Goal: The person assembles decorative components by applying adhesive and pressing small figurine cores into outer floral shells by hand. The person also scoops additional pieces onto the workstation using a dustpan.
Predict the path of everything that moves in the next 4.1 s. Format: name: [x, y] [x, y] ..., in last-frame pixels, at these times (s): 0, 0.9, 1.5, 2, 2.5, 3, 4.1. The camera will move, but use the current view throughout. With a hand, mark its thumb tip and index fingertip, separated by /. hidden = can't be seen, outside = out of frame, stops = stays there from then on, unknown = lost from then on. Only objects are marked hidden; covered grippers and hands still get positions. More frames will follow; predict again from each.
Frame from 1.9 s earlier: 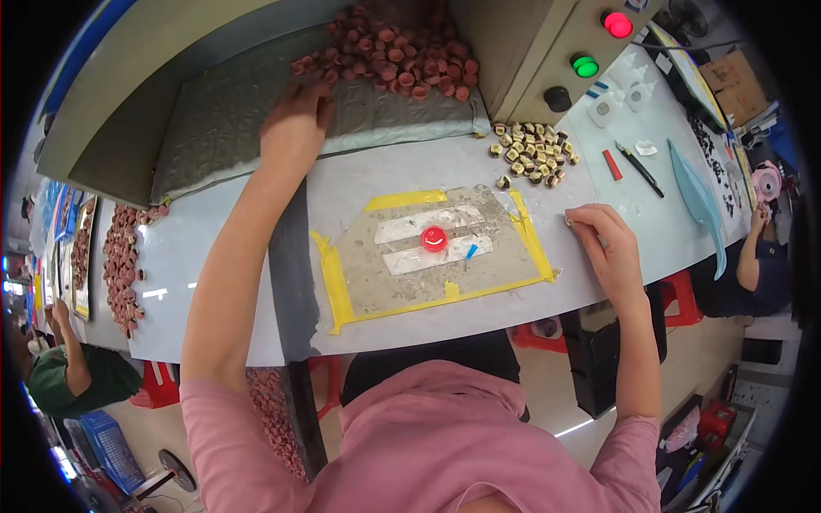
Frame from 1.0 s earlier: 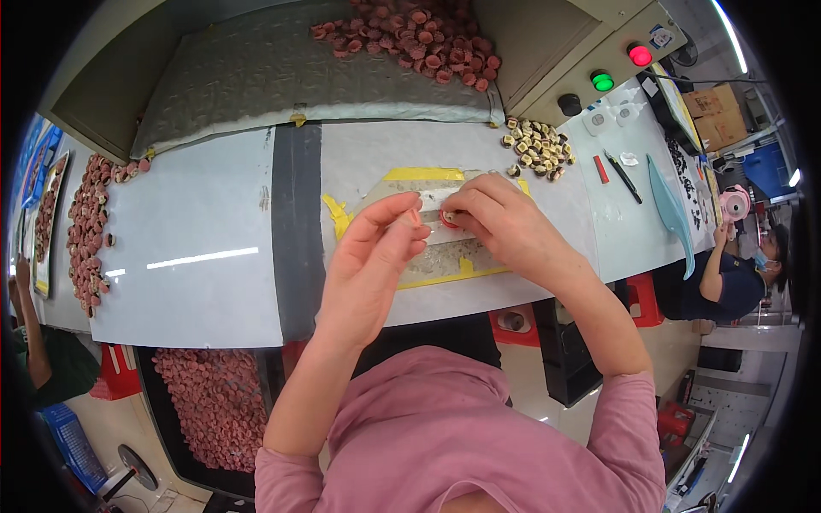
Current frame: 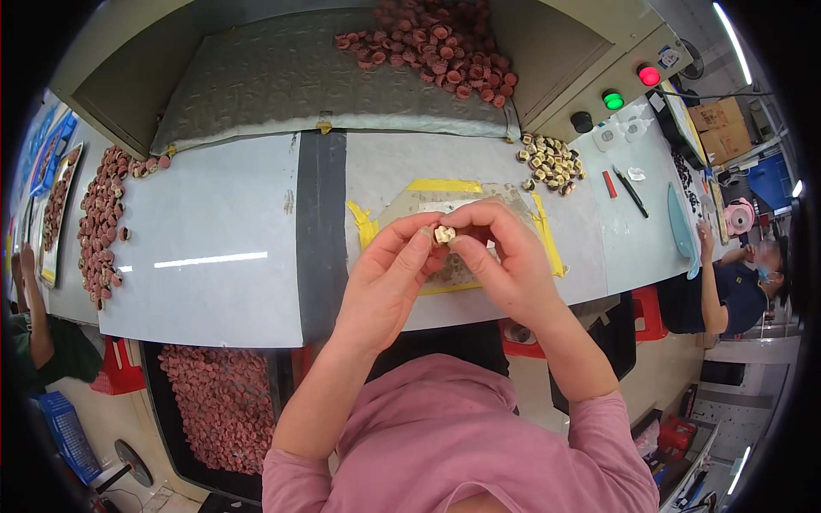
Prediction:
cream and dark brown figurine core: [444, 235] [458, 261] [480, 264] [420, 260] hidden hidden hidden
pink floral shell: [434, 233] [449, 263] [489, 268] hidden hidden hidden hidden
cream and dark brown figurine core: hidden hidden hidden hidden [554, 189] hidden [540, 220]
left hand: [419, 233]/[438, 215] [431, 243]/[429, 203] [476, 244]/[487, 226] [422, 268]/[426, 240] [254, 131]/[255, 109] [413, 71]/[410, 50] [374, 121]/[369, 112]
right hand: [467, 241]/[462, 220] [450, 280]/[455, 246] [495, 281]/[484, 253] [522, 260]/[515, 234] [560, 202]/[559, 188] [580, 231]/[576, 224] [557, 228]/[554, 216]

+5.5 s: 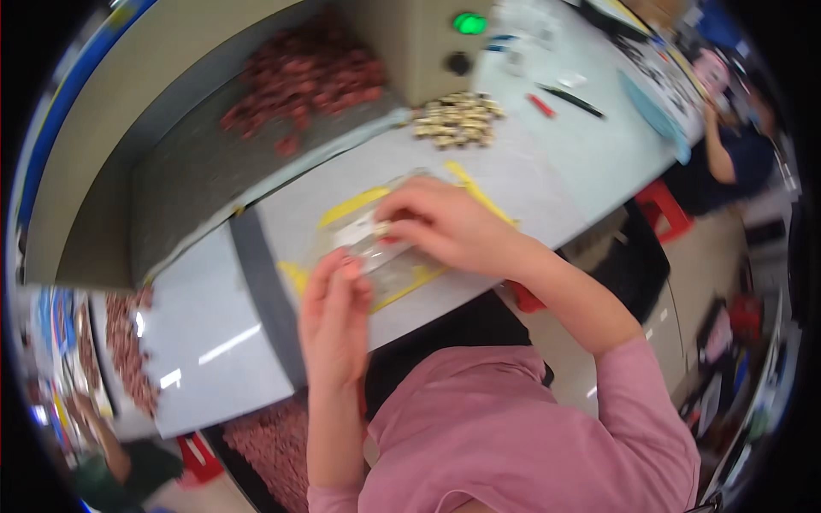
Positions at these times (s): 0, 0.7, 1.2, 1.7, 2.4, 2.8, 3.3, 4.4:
cream and dark brown figurine core: [382, 230] [356, 273] [388, 285] [382, 282] hidden hidden hidden hidden
pink floral shell: [351, 267] [349, 271] [370, 276] [391, 281] hidden hidden hidden hidden
left hand: [340, 277]/[342, 249] [350, 287]/[344, 263] [357, 286]/[344, 241] [365, 271]/[376, 242] [176, 312]/[167, 299] [304, 144]/[295, 129] [286, 145]/[279, 134] [325, 280]/[329, 252]
right hand: [402, 230]/[394, 219] [372, 284]/[359, 265] [388, 310]/[377, 283] [407, 283]/[384, 267] [447, 155]/[436, 139] [498, 166]/[490, 153] [515, 189]/[501, 176] [403, 240]/[388, 230]

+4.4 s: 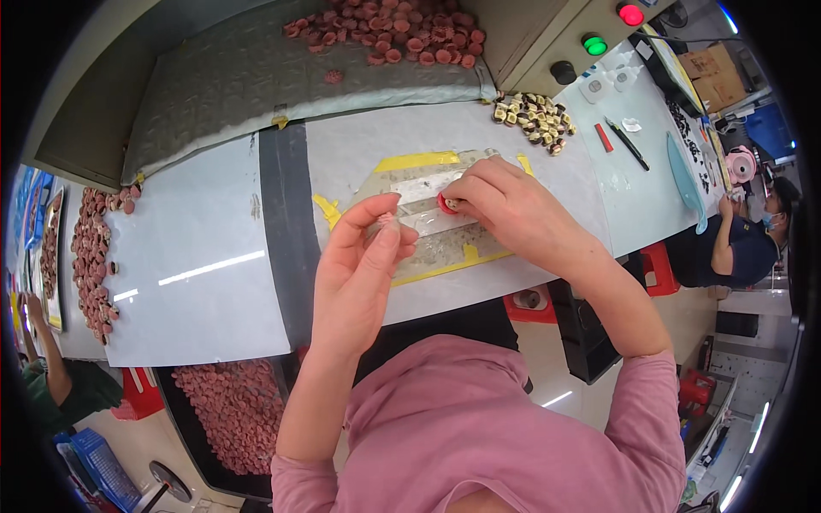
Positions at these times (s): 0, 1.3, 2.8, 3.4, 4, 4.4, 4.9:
cream and dark brown figurine core: [452, 203] [420, 235] [460, 259] hidden hidden hidden hidden
pink floral shell: [387, 223] [413, 227] [454, 256] [261, 253] [115, 254] stops
cream and dark brown figurine core: hidden hidden hidden hidden [541, 164] [544, 175] [445, 203]
pink floral shell: hidden hidden hidden hidden hidden [378, 210] [396, 229]
left hand: [388, 229]/[395, 199] [406, 246]/[405, 221] [455, 243]/[454, 212] [145, 210]/[129, 189] [376, 65]/[373, 51] [378, 220]/[373, 184] [389, 235]/[396, 201]
right hand: [467, 212]/[459, 196] [432, 246]/[431, 227] [479, 265]/[470, 245] [550, 139]/[549, 127] [557, 176]/[553, 163] [557, 182]/[552, 171] [471, 207]/[461, 191]

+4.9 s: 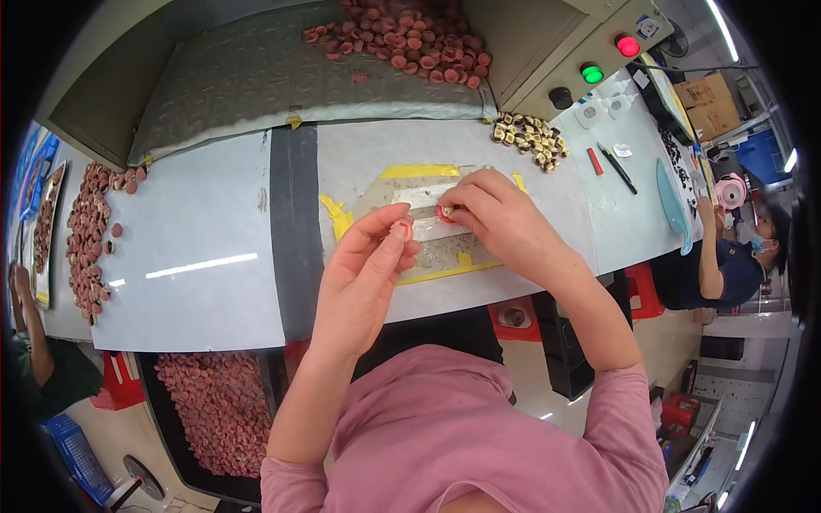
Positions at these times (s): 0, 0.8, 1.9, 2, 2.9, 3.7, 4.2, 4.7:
cream and dark brown figurine core: [446, 212] [445, 212] [432, 246] [434, 250] [450, 258] hidden hidden hidden
pink floral shell: [402, 230] [403, 230] [424, 248] [427, 252] [458, 259] hidden hidden hidden
left hand: [395, 234]/[403, 205] [385, 232]/[400, 209] [415, 249]/[413, 204] [412, 249]/[398, 194] [443, 247]/[451, 216] [176, 169]/[170, 147] [384, 68]/[373, 45] [340, 116]/[330, 116]
right hand: [470, 217]/[462, 201] [468, 219]/[456, 204] [434, 258]/[436, 222] [426, 273]/[422, 235] [472, 259]/[454, 248] [555, 170]/[557, 160] [551, 213]/[547, 199] [553, 203]/[548, 192]

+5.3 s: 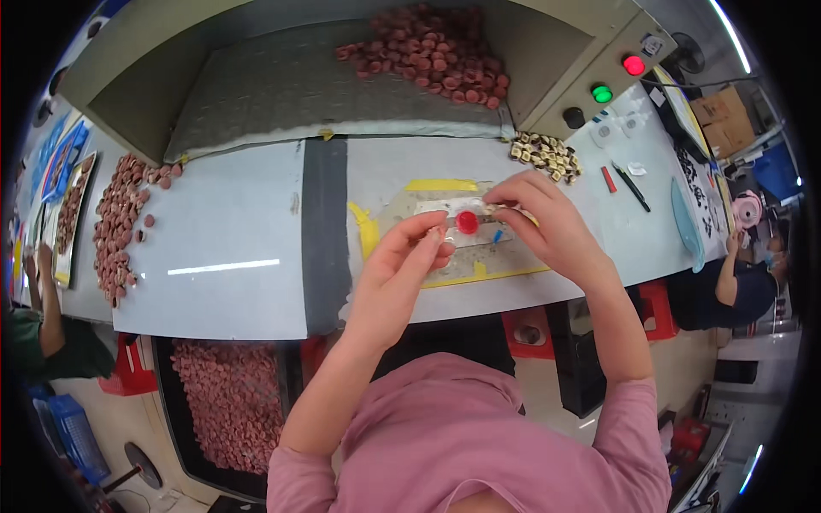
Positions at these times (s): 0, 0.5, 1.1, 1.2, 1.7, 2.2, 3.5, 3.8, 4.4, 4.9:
cream and dark brown figurine core: [490, 208] [466, 222] hidden hidden hidden hidden [465, 256] hidden hidden hidden
pink floral shell: [439, 232] [434, 228] [418, 226] [425, 226] [412, 220] [422, 224] [457, 253] hidden hidden hidden
left hand: [436, 237]/[444, 217] [429, 233]/[437, 208] [412, 230]/[415, 200] [420, 233]/[423, 203] [404, 225]/[412, 198] [410, 228]/[421, 202] [445, 246]/[442, 205] [479, 258]/[473, 215] [483, 255]/[484, 235] [229, 181]/[219, 173]
right hand: [509, 213]/[500, 202] [483, 229]/[475, 216] [483, 230]/[487, 219] [487, 229]/[490, 217] [476, 219]/[475, 208] [481, 223]/[481, 213] [459, 277]/[461, 245] [472, 283]/[478, 256] [510, 280]/[503, 264] [584, 224]/[591, 205]

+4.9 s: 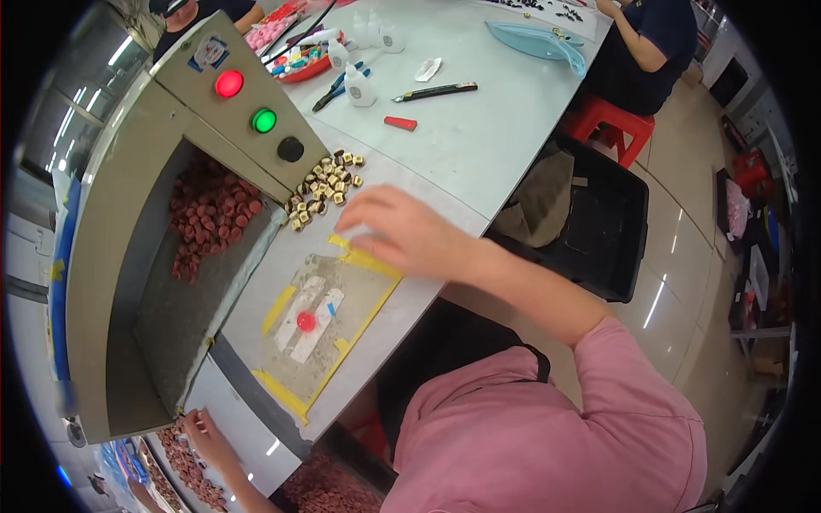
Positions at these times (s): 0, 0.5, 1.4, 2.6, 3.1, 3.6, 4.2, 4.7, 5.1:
cream and dark brown figurine core: hidden hidden [364, 210] [363, 246] [356, 240] [330, 272] [300, 340] [300, 341] [288, 357]
left hand: [204, 413]/[198, 411] [211, 316]/[198, 306] [216, 278]/[210, 266] [272, 385]/[268, 367] [273, 385]/[272, 360] [270, 384]/[271, 358] [271, 387]/[271, 361] [268, 388]/[266, 363] [276, 383]/[279, 362]
right hand: [365, 247]/[348, 230] [368, 205]/[360, 191] [373, 224]/[362, 212] [375, 247]/[358, 238] [365, 243]/[356, 230] [340, 270]/[330, 263] [313, 331]/[292, 333] [314, 332]/[295, 334] [295, 355]/[281, 350]

